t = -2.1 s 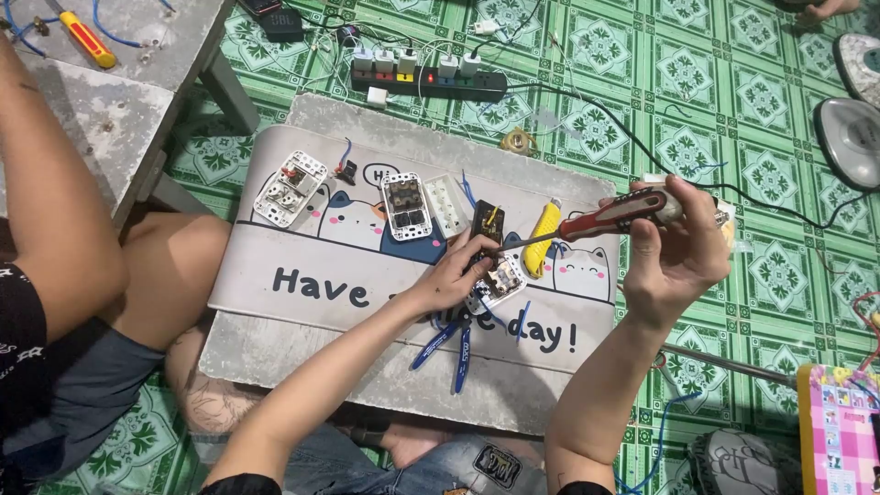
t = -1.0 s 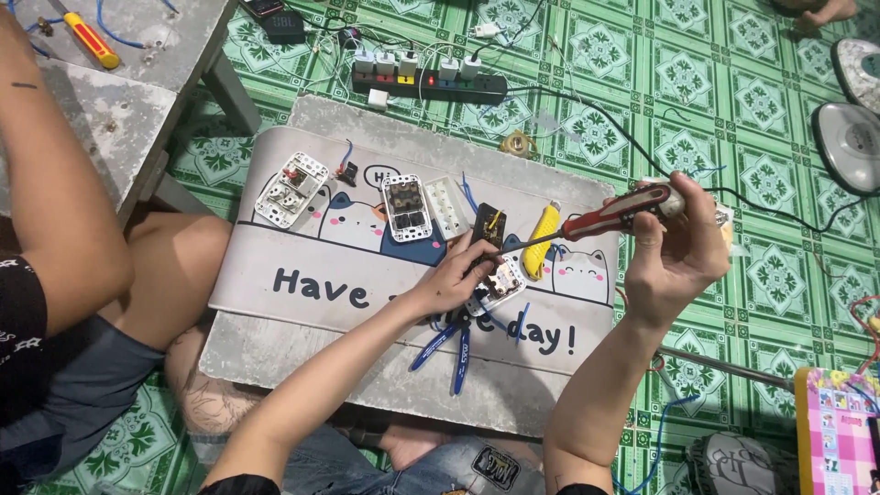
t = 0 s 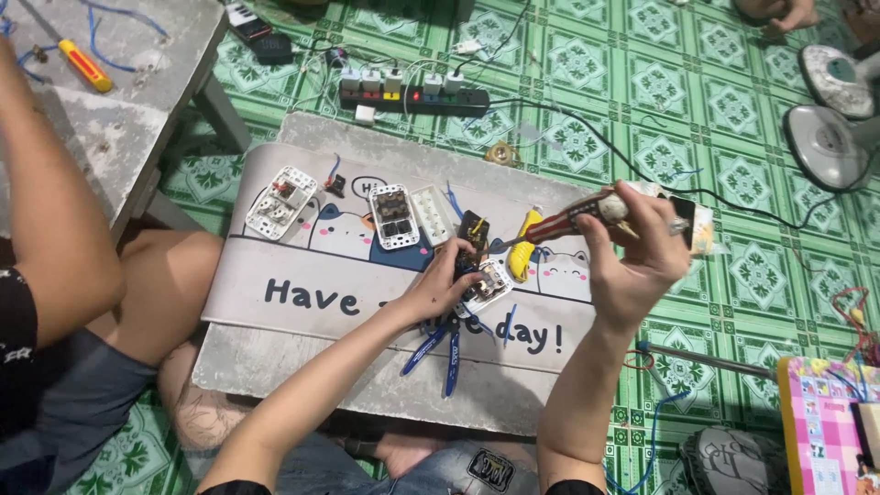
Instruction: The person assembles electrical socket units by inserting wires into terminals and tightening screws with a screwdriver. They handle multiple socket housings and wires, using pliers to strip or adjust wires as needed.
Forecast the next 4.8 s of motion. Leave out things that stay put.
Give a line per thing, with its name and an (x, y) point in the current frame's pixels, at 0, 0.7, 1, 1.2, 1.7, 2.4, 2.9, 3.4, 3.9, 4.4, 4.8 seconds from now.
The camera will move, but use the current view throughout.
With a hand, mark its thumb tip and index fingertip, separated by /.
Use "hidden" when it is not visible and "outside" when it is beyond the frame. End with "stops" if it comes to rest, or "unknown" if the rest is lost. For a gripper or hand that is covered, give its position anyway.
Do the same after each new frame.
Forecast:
red-handled screwdriver: (553, 227) (547, 319) (530, 329) stops
black socket base with brass contacts and wires: (472, 237) (473, 233) (476, 244) (471, 263) (486, 334) (539, 268) (542, 263) (537, 260) (540, 264) (524, 210) (578, 205)
left hand: (481, 276)/(472, 252) (477, 265)/(481, 227) (477, 274)/(487, 233) (464, 295)/(477, 248) (452, 352)/(468, 293) (483, 276)/(494, 253) (485, 265)/(493, 250) (486, 266)/(492, 249) (507, 281)/(524, 234) (502, 231)/(514, 180) (555, 222)/(568, 165)
right hand: (577, 213)/(620, 183) (534, 365)/(538, 366) (502, 381)/(507, 374) (519, 365)/(529, 351) (485, 345)/(487, 297) (528, 278)/(552, 253) (532, 272)/(557, 244) (530, 275)/(552, 237) (529, 276)/(552, 238) (524, 265)/(525, 256) (427, 320)/(361, 323)

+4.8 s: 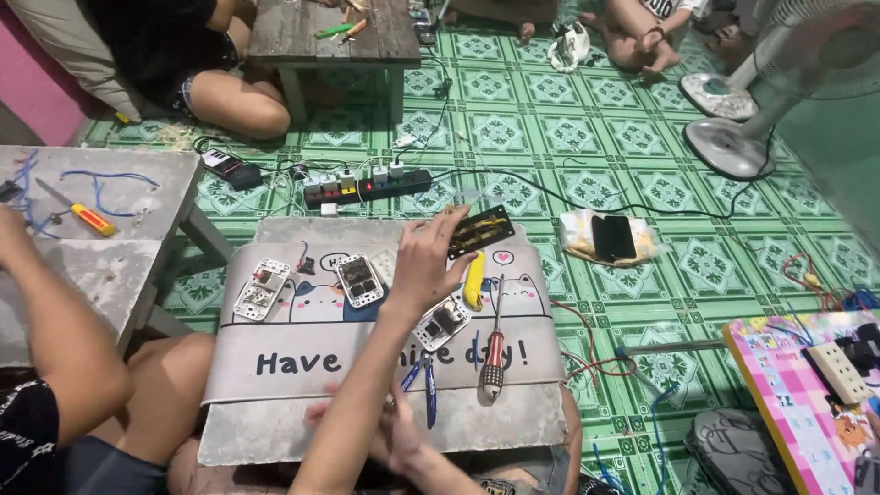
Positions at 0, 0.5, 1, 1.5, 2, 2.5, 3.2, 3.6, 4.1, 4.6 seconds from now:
black socket base with brass contacts and wires: (480, 231) (493, 241) (438, 277) (422, 295) (422, 295) (422, 295) (425, 302) (432, 307) (446, 297) (437, 309)
white socket frame with dark and copper module: (443, 323) (443, 323) (443, 323) (443, 323) (443, 323) (443, 323) (432, 340) stops
left hand: (473, 251)/(464, 203) (483, 263)/(479, 215) (436, 293)/(427, 253) (445, 345)/(449, 313) unknown
right hand: (390, 370)/(331, 390) (388, 389)/(341, 400) (544, 348)/(529, 348) (461, 377)/(450, 376) (346, 418)/(347, 419) (439, 293)/(448, 305) (434, 316)/(425, 284) (429, 322)/(424, 287) (435, 312)/(437, 285) (424, 330)/(435, 299)

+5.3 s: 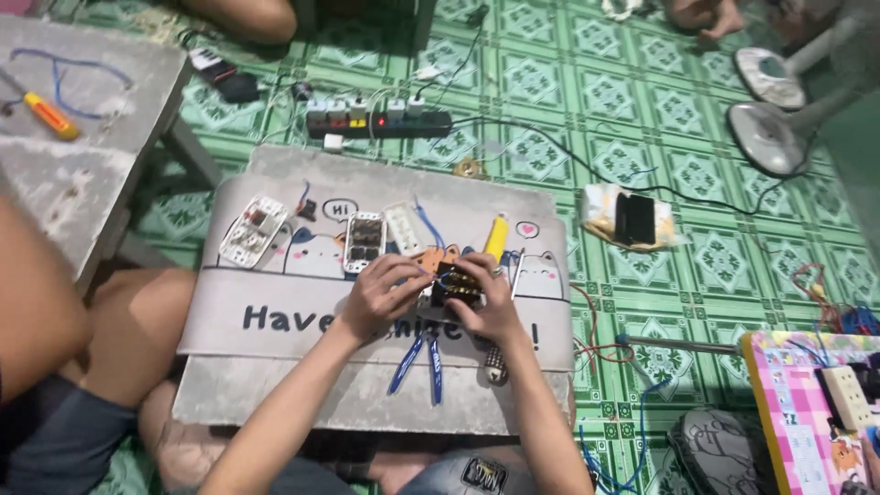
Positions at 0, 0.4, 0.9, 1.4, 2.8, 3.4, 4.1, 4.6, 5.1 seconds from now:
black socket base with brass contacts and wires: (459, 283) (459, 282) (459, 289) (457, 287) (496, 265) (497, 262) (498, 265) (500, 266) (492, 268)
white triple socket cover: (406, 230) (406, 230) (406, 230) (406, 230) (399, 250) (406, 252) (389, 254) (392, 240) (378, 236)
left hand: (427, 282)/(432, 278) (431, 289)/(434, 281) (434, 281)/(435, 281) (432, 279)/(434, 279) (411, 272)/(394, 270) (422, 278)/(415, 251) (401, 259)/(398, 240) (382, 249)/(379, 234) (362, 245)/(361, 226)
right hand: (445, 299)/(454, 261) (443, 299)/(451, 262) (444, 303)/(450, 267) (446, 301)/(451, 264) (470, 265)/(500, 239) stops

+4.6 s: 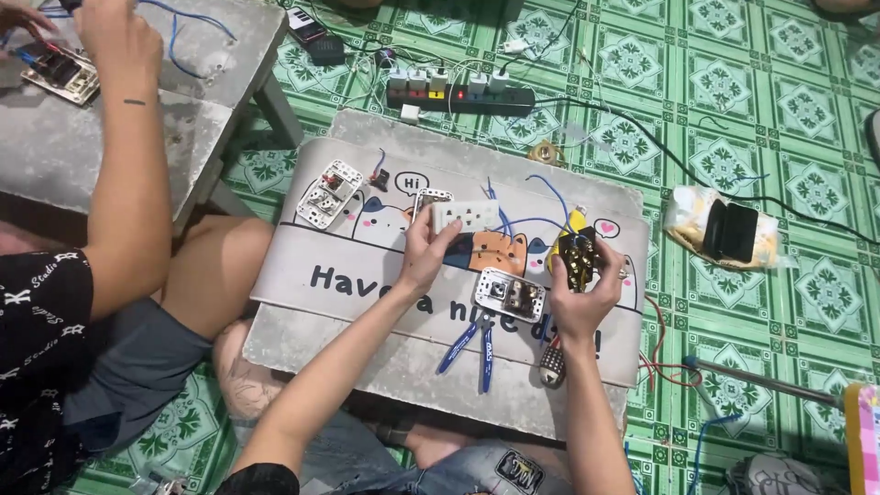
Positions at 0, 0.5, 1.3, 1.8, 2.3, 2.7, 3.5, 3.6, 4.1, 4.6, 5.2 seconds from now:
black socket base with brass contacts and wires: (579, 258) (570, 259) (551, 257) (543, 261) (538, 264) (545, 257) (543, 256) (541, 256) (528, 249) (529, 255) (531, 268)
white triple socket cover: (466, 216) (453, 210) (490, 232) (481, 232) (486, 246) (486, 242) (491, 247) (493, 250) (504, 267) (515, 266) (515, 262)
left hand: (457, 224)/(456, 208) (438, 217)/(439, 197) (472, 247)/(477, 215) (471, 248)/(469, 213) (478, 264)/(468, 224) (480, 257)/(464, 218) (484, 268)/(469, 203) (484, 273)/(476, 216) (492, 291)/(487, 239) (502, 284)/(505, 225) (499, 274)/(502, 217)
right hand: (553, 253)/(593, 236) (549, 255)/(585, 234) (533, 271)/(573, 231) (527, 275)/(574, 236) (523, 282)/(547, 265) (542, 279)/(561, 261) (561, 274)/(568, 275) (557, 274)/(565, 275) (538, 282)/(546, 279) (537, 289)/(538, 284) (546, 292)/(556, 252)

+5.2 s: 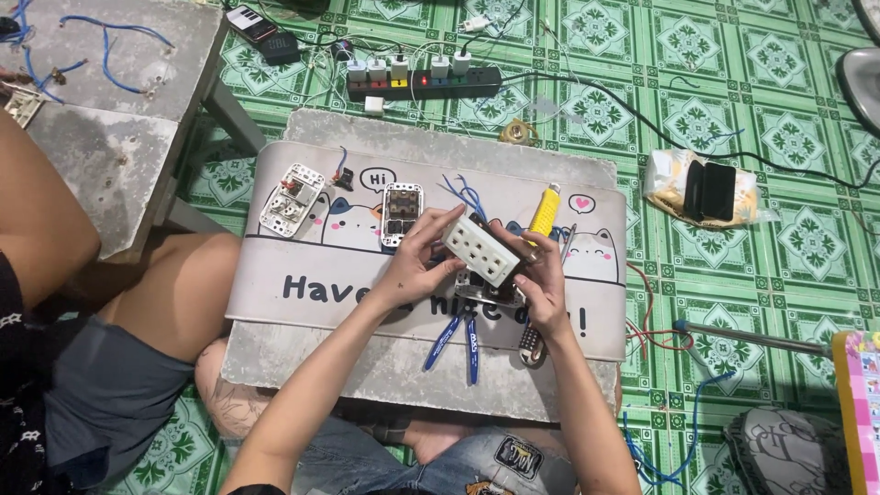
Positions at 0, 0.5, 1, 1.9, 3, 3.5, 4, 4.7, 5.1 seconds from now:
black socket base with brass contacts and wires: (498, 254) (496, 259) (498, 261) (494, 247) (500, 232) (495, 238) (487, 231) hidden hidden
left hand: (467, 263)/(464, 205) (467, 263)/(467, 207) (466, 261)/(467, 214) (466, 261)/(470, 224) (464, 252)/(459, 222) (469, 258)/(464, 223) (462, 249)/(459, 222) (479, 282)/(481, 244) (480, 285)/(482, 246)
right hand: (515, 278)/(522, 235) (513, 280)/(524, 224) (507, 283)/(520, 224) (487, 290)/(497, 243) (500, 265)/(520, 239) (503, 265)/(516, 240) (487, 271)/(505, 236) (487, 282)/(493, 243) (484, 282)/(491, 244)

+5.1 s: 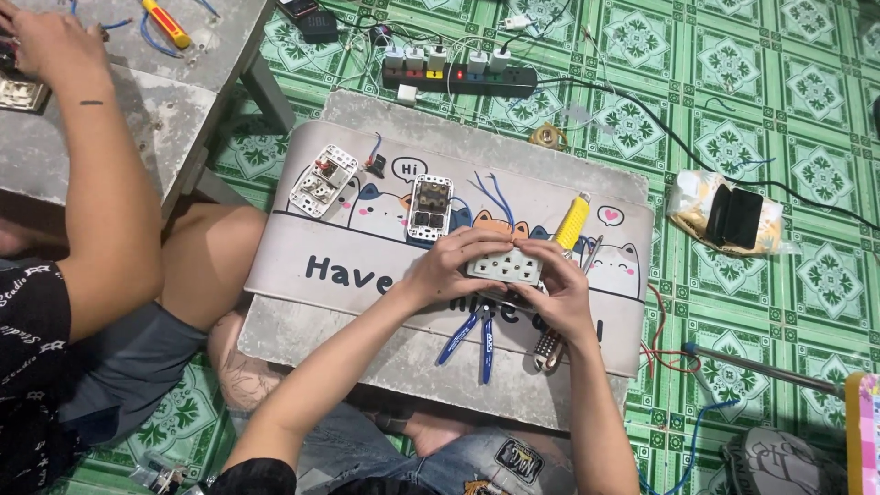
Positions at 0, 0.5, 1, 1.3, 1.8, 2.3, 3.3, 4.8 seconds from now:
red-handled screwdriver: (560, 326) (560, 326) (567, 309) (633, 298) (602, 287) (562, 235) (558, 226) (570, 228)
left hand: (506, 286)/(513, 247) (502, 274)/(513, 241) (499, 271)/(511, 235) (497, 272)/(513, 238) (498, 272)/(511, 240) (500, 272)/(508, 238) (496, 270)/(500, 236) (489, 268)/(496, 236)
right hand: (509, 283)/(521, 247) (556, 276)/(557, 240) (570, 355)/(561, 327) (669, 316)/(707, 312) (645, 308)/(687, 277) (568, 232)/(626, 193) (593, 218)/(592, 201) (580, 229)/(603, 198)

